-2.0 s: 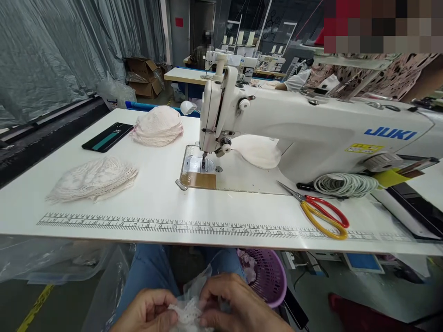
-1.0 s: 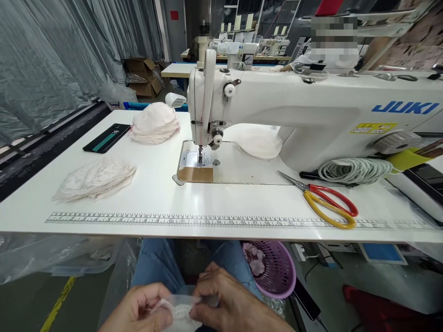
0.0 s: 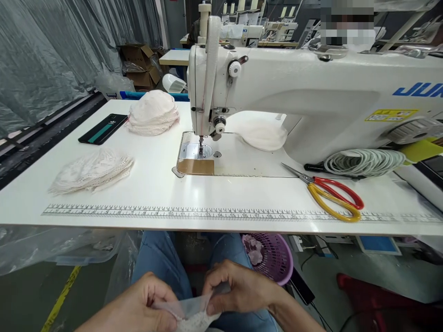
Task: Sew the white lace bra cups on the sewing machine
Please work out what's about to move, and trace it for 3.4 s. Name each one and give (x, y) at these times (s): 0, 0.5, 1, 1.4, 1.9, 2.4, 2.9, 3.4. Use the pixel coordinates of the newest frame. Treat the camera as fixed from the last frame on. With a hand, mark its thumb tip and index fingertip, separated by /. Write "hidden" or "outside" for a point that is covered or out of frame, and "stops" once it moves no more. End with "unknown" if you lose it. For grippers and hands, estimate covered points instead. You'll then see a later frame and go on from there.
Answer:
white lace bra cup with mesh lining: (192, 315) (185, 304) (192, 308) (186, 308) (190, 309) (193, 311) (191, 311) (193, 308)
left hand: (186, 328)/outside (179, 303)/(178, 313) (175, 315)/(173, 318) (176, 312)/(173, 318) (181, 317)/(178, 318) (175, 327)/(191, 299) (180, 320)/(187, 306) (188, 313)/(187, 304)
right hand: (204, 322)/(202, 316) (195, 325)/(199, 304) (214, 330)/(202, 310) outside/(199, 311) outside/(204, 313) outside/(213, 320) outside/(204, 322) outside/(205, 313)

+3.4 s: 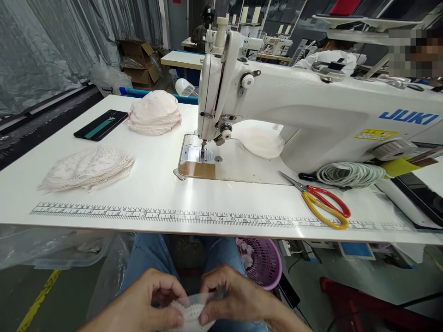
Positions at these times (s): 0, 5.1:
red and yellow handled scissors: (316, 197) (314, 255)
right hand: outside/(204, 319) (301, 260)/(299, 237)

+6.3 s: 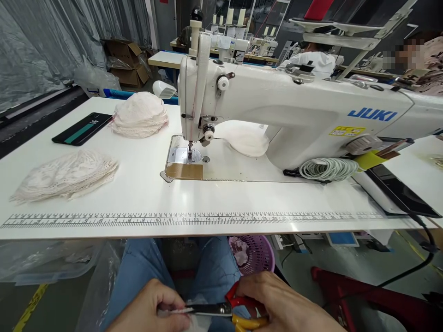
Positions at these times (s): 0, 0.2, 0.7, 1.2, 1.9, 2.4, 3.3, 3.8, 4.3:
white lace bra cup with mesh lining: (195, 321) (194, 321) (196, 321) (196, 321) (196, 327) (192, 319) (180, 316) (172, 314) (173, 326)
red and yellow handled scissors: (232, 310) (232, 309) (231, 310) (231, 308) (226, 314) (238, 285) (269, 195) stops
left hand: (188, 318)/(182, 323) (188, 318)/(180, 324) (188, 318)/(181, 322) (192, 320)/(180, 330) (190, 331)/(177, 328) (186, 322)/(175, 330) unknown
right hand: outside/(231, 302) outside/(231, 302) outside/(230, 303) outside/(231, 303) outside/(223, 307) (235, 320)/(237, 290) (256, 243)/(244, 226) outside/(188, 306) outside/(178, 322)

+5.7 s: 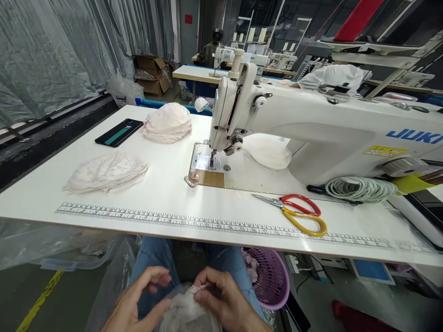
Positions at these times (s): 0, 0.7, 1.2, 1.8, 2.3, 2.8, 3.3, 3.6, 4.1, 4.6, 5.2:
white lace bra cup with mesh lining: (187, 313) (192, 318) (193, 320) (190, 322) (193, 320) (194, 320) (192, 323) (191, 325) (198, 326) outside outside
left hand: (176, 296)/(171, 277) (192, 322)/(182, 327) outside outside outside (180, 312)/(180, 315) outside/(182, 326) outside/(179, 323) outside outside outside
right hand: (193, 294)/(194, 296) (191, 320)/(194, 309) (192, 319)/(202, 313) outside/(203, 319) (200, 324)/(209, 311) (206, 306)/(212, 300) (205, 307)/(212, 300) (202, 316)/(209, 306) (200, 327)/(205, 318) outside/(195, 331) outside/(193, 331)

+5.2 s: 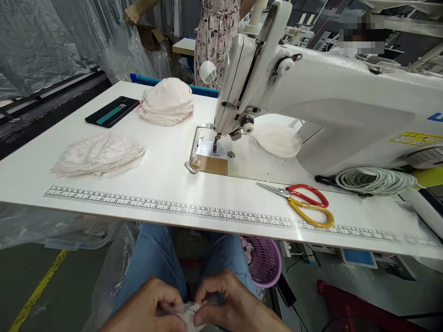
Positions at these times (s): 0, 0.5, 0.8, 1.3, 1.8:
white lace bra cup with mesh lining: (188, 316) (193, 315) (194, 314) (201, 315) (216, 319)
left hand: (184, 327)/(181, 330) (191, 319)/(180, 325) (199, 318)/(177, 314) (204, 315)/(186, 322) (212, 322)/(194, 317)
right hand: (188, 328)/(192, 312) (186, 328)/(190, 312) (190, 331)/(196, 315) (200, 331)/(203, 319) (310, 205)/(302, 196)

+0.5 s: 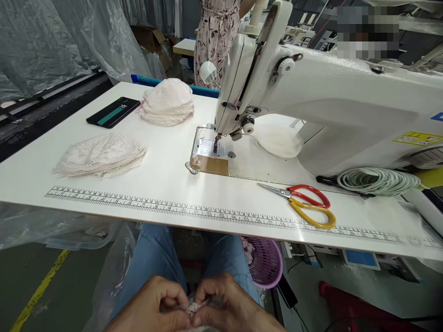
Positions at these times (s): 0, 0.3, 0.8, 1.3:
white lace bra cup with mesh lining: (193, 316) (194, 315) (201, 316) (216, 320)
left hand: (191, 320)/(180, 326) (199, 319)/(177, 315) (204, 317)/(187, 323) (212, 323)/(194, 318)
right hand: (186, 329)/(190, 313) outside/(196, 316) outside/(204, 320) (310, 206)/(303, 196)

